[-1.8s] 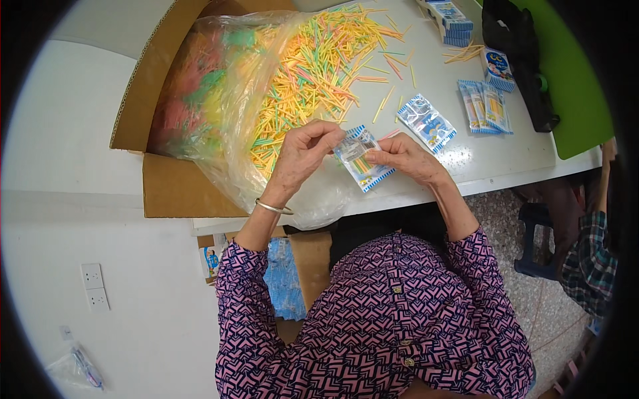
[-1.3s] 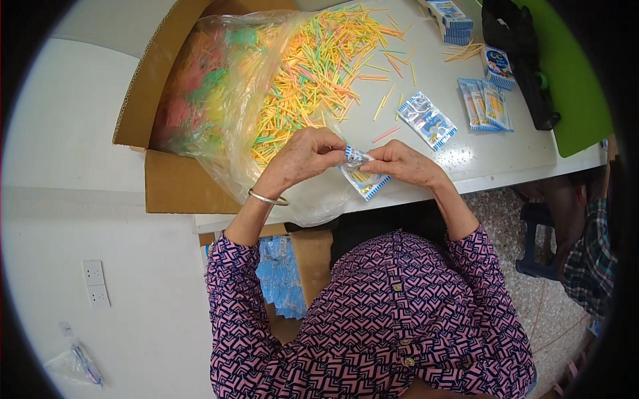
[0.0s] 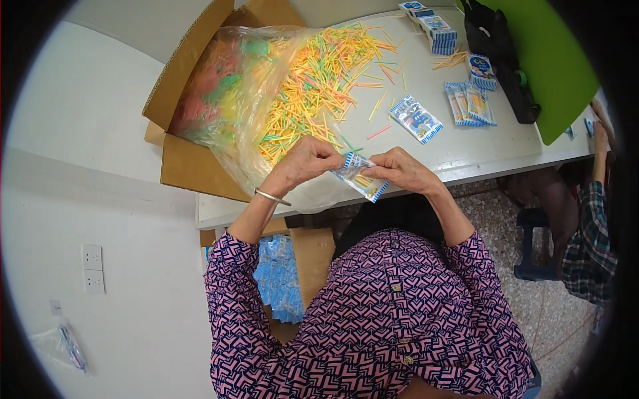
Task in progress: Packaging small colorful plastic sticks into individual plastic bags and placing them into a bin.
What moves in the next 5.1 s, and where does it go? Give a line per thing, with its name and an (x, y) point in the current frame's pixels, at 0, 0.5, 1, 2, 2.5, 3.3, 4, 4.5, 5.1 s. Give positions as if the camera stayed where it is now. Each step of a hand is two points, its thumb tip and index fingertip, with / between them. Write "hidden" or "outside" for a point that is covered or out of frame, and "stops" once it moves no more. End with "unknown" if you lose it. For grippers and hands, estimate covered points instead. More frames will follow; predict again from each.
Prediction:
blue and white plastic packet: (360, 177) (369, 184) (375, 157) (481, 102) stops
blue and white plastic packet: (416, 119) (416, 119) (416, 119) (416, 119) (411, 116) (368, 131) (360, 160) (352, 161) (329, 186)
left hand: (338, 166)/(338, 165) (355, 163)/(354, 163) (327, 139)/(322, 129) (365, 146)/(363, 127) (369, 152)/(371, 143) (367, 134)/(368, 135) (347, 152)/(346, 152) (339, 154)/(330, 162) (295, 145)/(281, 130)
right hand: (365, 174)/(364, 173) (370, 179)/(366, 179) (377, 160)/(368, 152) (485, 109)/(478, 107) (424, 125)/(431, 111) (389, 142)/(388, 127) (365, 157)/(369, 158) (357, 154)/(359, 156) (340, 181)/(343, 179)

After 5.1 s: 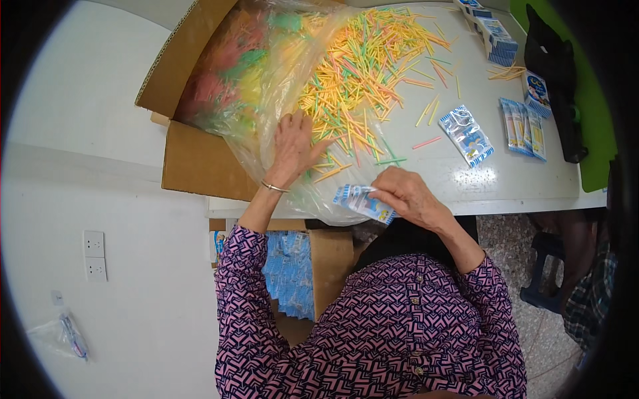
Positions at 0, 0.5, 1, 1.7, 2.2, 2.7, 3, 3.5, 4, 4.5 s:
blue and white plastic packet: (364, 202) (365, 209) (367, 208) (378, 153) (397, 150) (352, 229) (352, 229) (353, 228) (362, 126) (354, 116)
bunch of colorful plastic sticks: hidden hidden hidden hidden hidden hidden hidden hidden (315, 125) (340, 134)
left hand: (325, 141)/(310, 122) (313, 127)/(309, 119) (308, 128)/(305, 118) (312, 114)/(321, 117) (325, 161)/(320, 151) (324, 169)/(323, 146) (316, 146)/(313, 126) (311, 131)/(309, 121) (309, 107)/(320, 109) (339, 118)/(347, 117)
right hand: (375, 196)/(378, 192) (371, 201)/(375, 197) (372, 200)/(375, 197) (386, 148)/(381, 159) (406, 145)/(400, 156) (357, 223)/(354, 214) unknown

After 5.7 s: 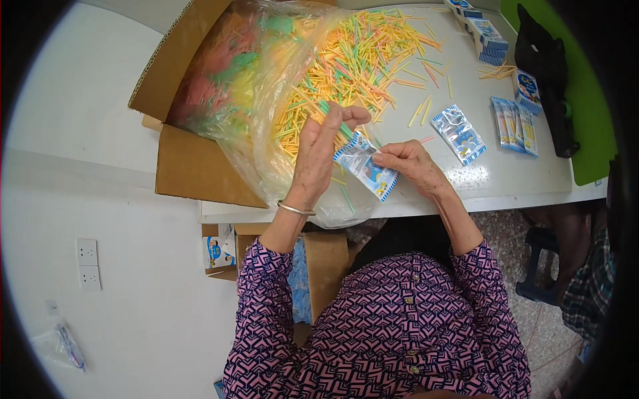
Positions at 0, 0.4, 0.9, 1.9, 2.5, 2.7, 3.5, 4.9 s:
blue and white plastic packet: (366, 167) (371, 169) (357, 152) (365, 150) (367, 152) (373, 157) (463, 128) (529, 130)
blue and white plastic packet: (458, 135) (458, 135) (458, 135) (458, 135) (458, 135) (458, 135) hidden (402, 154)
bunch of colorful plastic sticks: (333, 124) (336, 138) (334, 132) (365, 154) (367, 158) (371, 164) (460, 137) hidden
left hand: (338, 108)/(357, 117) (337, 123)/(363, 122) (301, 107)/(318, 106) (352, 139)/(352, 122) (366, 144)/(363, 119) (365, 151)/(367, 119) (390, 150)/(380, 107) (398, 149)/(395, 144)
right hand: (377, 157)/(370, 163) (379, 159)/(371, 163) (369, 147)/(362, 148) (376, 145)/(365, 139) (374, 158)/(363, 155) (377, 158)/(366, 157) (468, 137)/(461, 137) (419, 158)/(421, 139)

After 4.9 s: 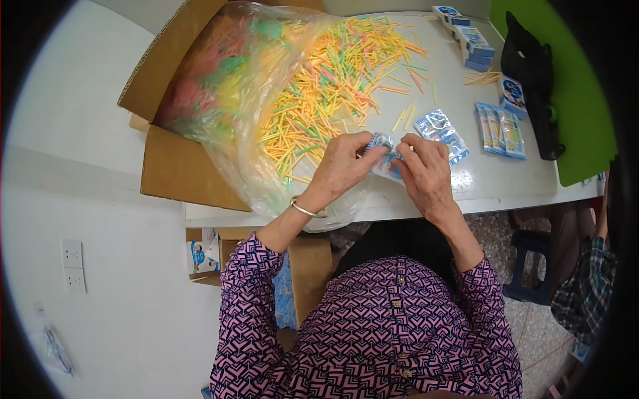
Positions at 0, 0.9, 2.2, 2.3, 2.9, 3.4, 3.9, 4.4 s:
blue and white plastic packet: (385, 158) (343, 190) (339, 212) (340, 212) (349, 120) (350, 116) (346, 112) (348, 139)
bunch of mostly yellow plastic sticks: hidden hidden hidden hidden (295, 115) (326, 130) (296, 125) (299, 119)
left hand: (381, 153)/(378, 149) (319, 154)/(322, 140) (321, 150)/(324, 144) (322, 149)/(325, 142) (296, 111)/(307, 109) (328, 117)/(334, 115) (301, 111)/(307, 110) (299, 109)/(308, 110)
right hand: (401, 162)/(404, 143) (352, 193)/(354, 187) (345, 213)/(346, 207) (345, 212)/(346, 207) (355, 123)/(342, 124) (351, 117)/(339, 115) (350, 112)/(341, 109) (357, 138)/(352, 146)

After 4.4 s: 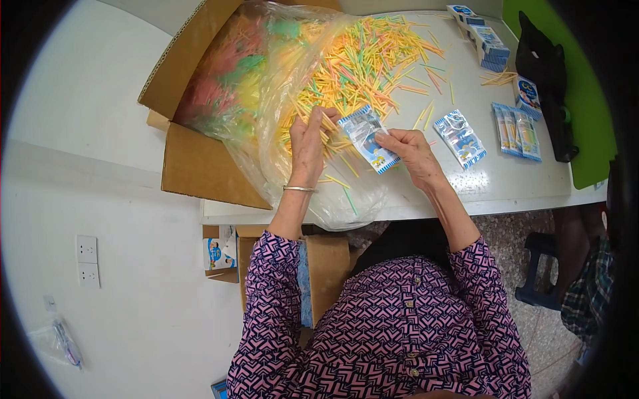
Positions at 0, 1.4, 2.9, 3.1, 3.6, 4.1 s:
blue and white plastic packet: (369, 139) (382, 163) (377, 153) (381, 152) (385, 157) (410, 153)
bunch of mostly yellow plastic sticks: (319, 118) (338, 126) (375, 161) (379, 159) (382, 164) (408, 161)
left hand: (319, 107)/(328, 109) (348, 115)/(365, 119) (375, 139)/(371, 121) (380, 140)/(376, 119) (389, 149)/(384, 124) (410, 147)/(402, 113)
right hand: (378, 137)/(373, 145) (390, 160)/(382, 165) (385, 153)/(375, 151) (385, 159)/(375, 157) (387, 165)/(379, 166) (419, 162)/(416, 165)

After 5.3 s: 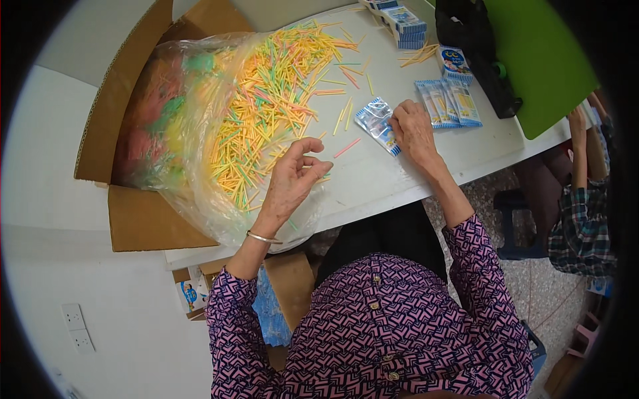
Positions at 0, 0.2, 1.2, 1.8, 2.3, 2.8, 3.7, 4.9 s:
blue and white plastic packet: (380, 125) (382, 124) (317, 162) (304, 242) (307, 244) (305, 249) stops
left hand: (328, 166)/(321, 146) (323, 161)/(316, 141) (300, 146)/(300, 146) (275, 198)/(283, 172) (297, 186)/(297, 161) (246, 150)/(240, 138) (251, 127)/(246, 122) (272, 123)/(260, 110)
right hand: (391, 122)/(396, 119) (395, 119)/(397, 116) (324, 150)/(328, 150) (307, 236)/(309, 229) (310, 237)/(309, 231) (306, 239)/(320, 233) stops

